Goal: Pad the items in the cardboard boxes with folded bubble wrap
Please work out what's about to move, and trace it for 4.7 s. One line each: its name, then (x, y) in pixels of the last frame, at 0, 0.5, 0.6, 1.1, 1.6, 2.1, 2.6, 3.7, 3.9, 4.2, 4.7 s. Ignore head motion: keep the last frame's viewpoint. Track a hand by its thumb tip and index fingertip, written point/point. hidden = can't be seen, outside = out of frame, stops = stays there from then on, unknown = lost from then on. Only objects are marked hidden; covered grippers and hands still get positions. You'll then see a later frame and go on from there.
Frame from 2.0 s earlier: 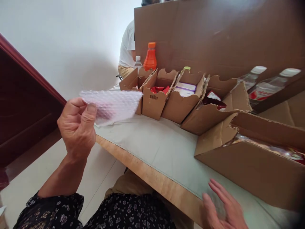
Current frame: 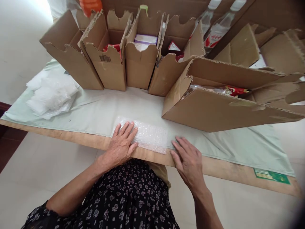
bubble wrap sheet: (142, 136) (140, 134) (141, 134) (145, 133) (143, 130) (145, 130) (140, 131) (233, 113) (272, 106) (225, 121) (225, 124)
cardboard box with rice cracker pack: (226, 101) (226, 101) (226, 101) (226, 101) (226, 101) (226, 101) (226, 101) (226, 101) (231, 102) (231, 99) (221, 105)
left hand: (135, 142)/(138, 129) (129, 145)/(133, 139) (128, 140)/(134, 137) (134, 157)/(143, 151) (133, 144)/(137, 136) (135, 138)/(136, 133) (133, 132)/(133, 125) (206, 106)/(237, 92) (203, 110)/(220, 113) (205, 108)/(219, 110) (195, 116)/(184, 87)
right hand: (171, 150)/(170, 141) (165, 147)/(158, 146) (164, 152)/(157, 150) (144, 154)/(141, 154) (148, 150)/(143, 147) (149, 145)/(145, 140) (147, 139)/(143, 134) unknown

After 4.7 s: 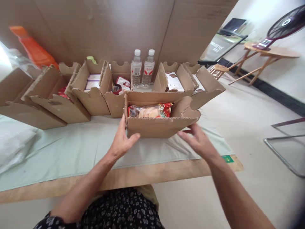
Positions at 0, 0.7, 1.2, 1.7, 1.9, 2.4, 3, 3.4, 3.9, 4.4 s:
bubble wrap sheet: (164, 132) (154, 143) hidden hidden hidden hidden hidden hidden hidden hidden
cardboard box with rice cracker pack: (160, 118) (130, 133) (172, 134) (164, 124) (163, 118) (152, 103) (127, 80) stops
cardboard box with dark red pouch: (119, 92) (119, 92) (119, 92) (119, 92) (119, 92) (119, 92) (119, 92) (119, 92) (129, 126) (156, 142)
left hand: (140, 133)/(128, 111) (108, 160)/(92, 135) (143, 132)/(137, 110) (151, 138)/(145, 121) (152, 136)/(147, 119) (140, 131)/(138, 120) (145, 143)/(146, 133) (134, 163)/(139, 155) (106, 155)/(99, 141) (119, 161)/(109, 142)
right hand: (180, 133)/(182, 123) (154, 160)/(159, 149) (180, 168)/(189, 153) (168, 146)/(173, 141) (165, 145)/(171, 138) (158, 122)/(159, 126) (153, 130)/(150, 126) (132, 96)/(130, 82) (156, 140)/(154, 141) (169, 168)/(172, 166)

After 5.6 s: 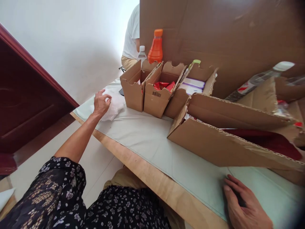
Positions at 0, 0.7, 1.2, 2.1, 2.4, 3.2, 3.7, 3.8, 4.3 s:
bubble wrap sheet: (111, 102) (106, 80) (128, 103) (134, 134) (162, 158) (175, 166) (180, 170) (183, 173) (178, 170)
left hand: (109, 99)/(111, 98) (96, 70)/(97, 72) (124, 111)/(127, 107) (125, 125)/(126, 127) (134, 138)/(130, 138) (157, 165)/(162, 153) (161, 173)/(169, 164) (154, 166)/(160, 158) (148, 155)/(147, 152)
right hand: (225, 184)/(221, 181) (225, 185)/(221, 181) (224, 184)/(219, 181) (151, 151)/(148, 152) (222, 198)/(211, 190) (180, 182)/(182, 166) (191, 193)/(188, 177) (231, 213)/(230, 198) (218, 191)/(215, 190)

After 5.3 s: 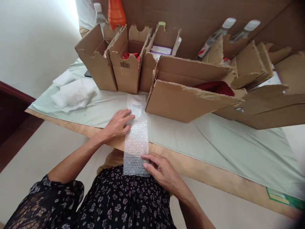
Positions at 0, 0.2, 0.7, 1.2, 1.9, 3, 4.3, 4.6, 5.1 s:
bubble wrap sheet: (136, 135) (132, 135) (132, 120) (133, 120) (132, 120) (131, 122) hidden (192, 82) (190, 91)
left hand: (128, 124)/(134, 117) (121, 127)/(132, 119) (120, 142)/(124, 138) (122, 138)/(120, 123) (123, 133)/(125, 127) (124, 120)/(123, 115) (163, 98)/(172, 98) (162, 101)/(170, 100) (159, 102)/(168, 93)
right hand: (144, 163)/(137, 158) (136, 168)/(130, 161) (144, 146)/(141, 136) (137, 146)/(131, 140) (136, 141)/(132, 137) (137, 132)/(133, 124) unknown

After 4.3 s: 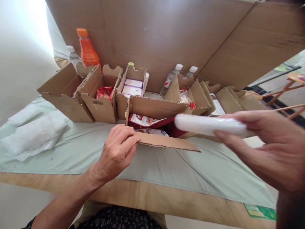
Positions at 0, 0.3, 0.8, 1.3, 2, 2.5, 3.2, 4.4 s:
cardboard box with dark red pouch: (160, 126) (159, 126) (156, 124) (156, 125) (157, 140) (173, 145) (167, 142) (163, 114)
bubble wrap sheet: hidden (156, 126) (157, 130) (175, 178) stops
left hand: (134, 139)/(142, 139) (134, 140)/(140, 141) (131, 142)/(137, 136) (137, 140)/(128, 120) (137, 183)/(117, 143) (132, 183)/(113, 146) (140, 134)/(135, 114) (146, 129)/(145, 116)

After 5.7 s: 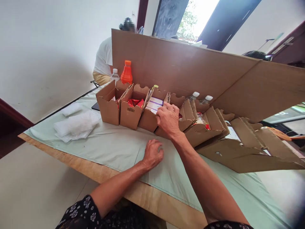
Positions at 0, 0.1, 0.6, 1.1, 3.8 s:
cardboard box with purple-white packs: (153, 111) (154, 114) (181, 171) (175, 166) (183, 150)
left hand: (159, 150)/(163, 146) (154, 156)/(159, 152) (133, 167)/(130, 149) (148, 173)/(146, 156) (50, 105)/(51, 110)
right hand: (157, 115)/(155, 115) (157, 120)/(154, 121) (254, 211)/(265, 197) (184, 197)/(189, 188) (181, 178)/(188, 170)

